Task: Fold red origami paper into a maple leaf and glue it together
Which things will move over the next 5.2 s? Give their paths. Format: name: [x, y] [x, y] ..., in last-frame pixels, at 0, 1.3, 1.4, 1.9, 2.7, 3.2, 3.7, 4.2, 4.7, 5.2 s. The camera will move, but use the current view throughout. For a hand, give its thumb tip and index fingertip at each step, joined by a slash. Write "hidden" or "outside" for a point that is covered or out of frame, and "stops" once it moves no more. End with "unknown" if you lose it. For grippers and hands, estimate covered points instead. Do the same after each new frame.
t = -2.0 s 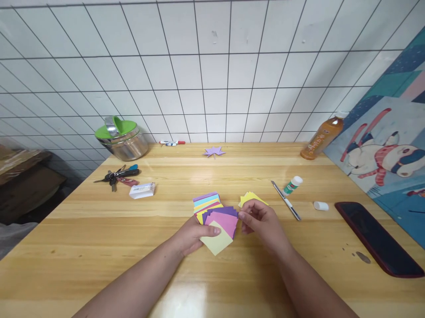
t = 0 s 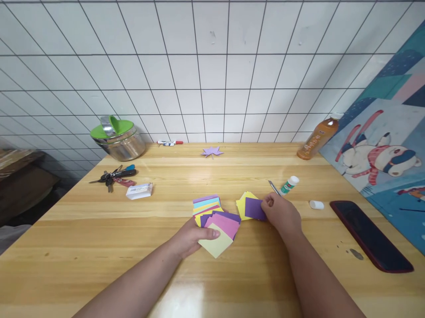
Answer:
magenta origami sheet: hidden [221, 221] [222, 221] [222, 218] [253, 197] [250, 209] [247, 200] stops
left hand: [220, 235]/[225, 215] [226, 247]/[233, 221] [227, 248]/[233, 226] [227, 243]/[230, 220] [225, 241]/[229, 222] [225, 241]/[229, 219] [227, 240]/[229, 221] [227, 243]/[230, 225] [228, 244]/[229, 228] [229, 249]/[234, 235]
right hand: [267, 202]/[268, 206] [231, 224]/[226, 233] [231, 220]/[228, 229] [226, 222]/[226, 220] [269, 198]/[268, 198] [257, 200]/[255, 194] [235, 214]/[225, 216] [228, 220]/[228, 226] [228, 223]/[221, 224] [228, 227]/[220, 225]

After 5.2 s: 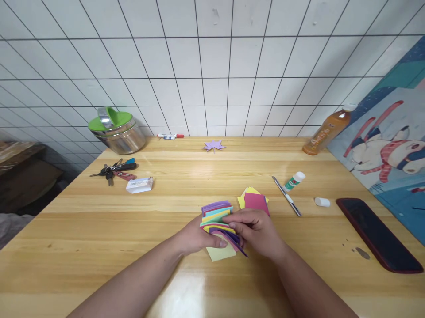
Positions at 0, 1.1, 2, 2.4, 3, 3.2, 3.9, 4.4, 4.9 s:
light green origami sheet: [220, 219] [259, 192] [259, 203] stops
left hand: [230, 246]/[235, 231] [227, 240]/[231, 215] [228, 240]/[232, 217] [228, 238]/[232, 220] [228, 238]/[232, 220] [229, 237]/[232, 218] [228, 238]/[232, 218] [228, 239]/[230, 220] [231, 237]/[232, 213]
right hand: [229, 223]/[221, 221] [273, 192]/[271, 193] [234, 212]/[229, 208] [236, 212]/[230, 209] [237, 213]/[229, 207] [237, 213]/[230, 205] [237, 214]/[230, 211] [236, 213]/[230, 208] [235, 211]/[234, 207]

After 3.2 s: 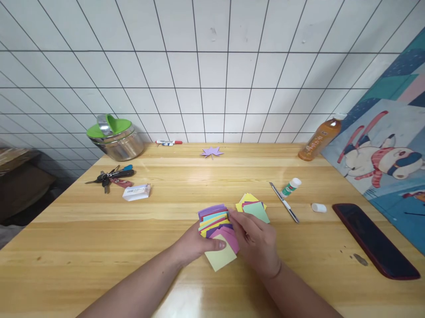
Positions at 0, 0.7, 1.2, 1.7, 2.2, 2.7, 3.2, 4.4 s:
yellow origami sheets: [244, 200] [244, 200] [244, 200] [244, 200] [244, 200] [244, 200] [244, 200] [234, 206]
magenta origami sheet: [248, 203] [248, 203] [248, 203] [248, 203] [248, 203] [248, 203] [248, 203] [238, 205]
light blue origami sheet: hidden [214, 218] [215, 215] [219, 217] [220, 220] [251, 198] [254, 222] [246, 220]
right hand: [235, 220]/[228, 212] [235, 221]/[229, 219] [235, 221]/[228, 215] [234, 219]/[233, 214] [237, 220]/[237, 225] [266, 198]/[267, 201] [255, 211]/[257, 200] [246, 209]/[243, 198]

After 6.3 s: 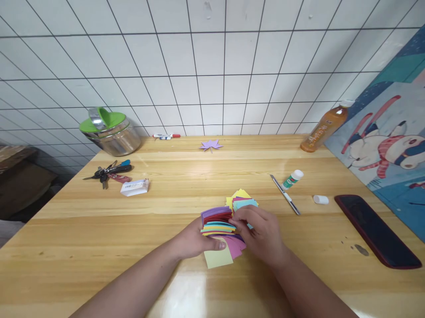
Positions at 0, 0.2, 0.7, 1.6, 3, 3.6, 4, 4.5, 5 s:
thick stack of multicolored origami paper: [220, 235] [219, 234] [218, 232] [203, 209] [214, 211] [215, 217] [217, 219] [216, 216] [218, 216]
red origami sheet: [219, 217] [221, 218] [246, 193] [237, 194] [247, 190] stops
left hand: [227, 248]/[234, 220] [227, 247]/[235, 219] [223, 244]/[230, 221] [215, 215]/[214, 199] [221, 225]/[211, 196] [225, 227]/[214, 192] [224, 228]/[215, 198] [224, 223]/[214, 201] [223, 221]/[214, 201]
right hand: [235, 220]/[233, 223] [240, 218]/[234, 221] [260, 191]/[261, 196] [236, 203]/[232, 182] [222, 221]/[217, 206] [219, 228]/[215, 205] [220, 231]/[219, 195] [227, 223]/[221, 193] [219, 227]/[233, 189]

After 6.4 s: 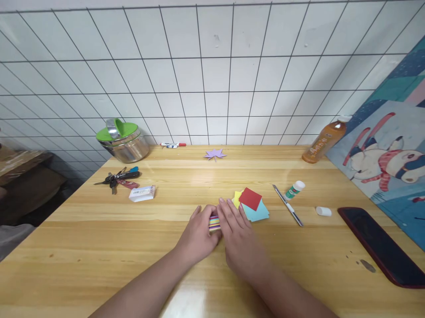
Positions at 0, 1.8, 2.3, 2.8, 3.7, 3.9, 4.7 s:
thick stack of multicolored origami paper: [214, 222] [222, 233] [277, 197] [311, 175] stops
yellow origami sheets: [236, 198] [236, 198] [236, 198] [236, 198] [222, 230] [222, 231] [219, 231]
light blue origami sheet: [258, 212] [258, 212] [258, 212] [258, 212] [244, 230] stops
red origami sheet: [250, 199] [250, 199] [250, 199] [250, 199] [232, 211] [230, 211] [230, 216]
left hand: [218, 231]/[224, 216] [227, 251]/[225, 222] [222, 220]/[225, 215] [221, 221]/[225, 219] [229, 231]/[226, 224] [230, 232]/[222, 225] [231, 235]/[220, 205]
right hand: [233, 241]/[215, 209] [238, 247]/[233, 229] unknown

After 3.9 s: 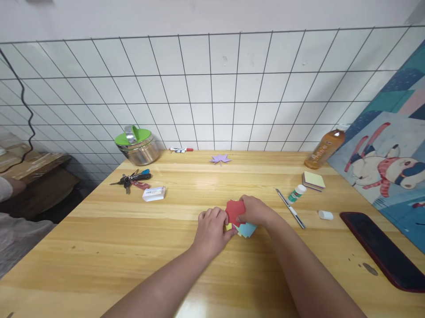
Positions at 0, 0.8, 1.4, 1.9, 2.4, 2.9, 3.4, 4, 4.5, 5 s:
yellow origami sheets: [229, 226] [226, 224] [224, 204] [229, 205] [230, 201] [230, 206] [226, 203] hidden hidden hidden
light blue origami sheet: [247, 230] [245, 230] [236, 204] [234, 220] [223, 207] [225, 207] [227, 208] hidden hidden hidden
left hand: [235, 231]/[228, 225] [236, 234]/[226, 205] [229, 211]/[228, 197] [228, 214]/[230, 204] [229, 212]/[223, 197] [231, 214]/[229, 201] [234, 214]/[228, 202] [229, 202]/[233, 199] [225, 199]/[227, 198] [235, 214]/[231, 201]
right hand: [238, 222]/[241, 208] [241, 219]/[240, 212] [237, 212]/[238, 192] [239, 216]/[236, 197] [233, 224]/[230, 206] [235, 218]/[236, 200] [235, 220]/[232, 201] [232, 213]/[238, 190] [231, 216]/[228, 194] [236, 211]/[234, 207]

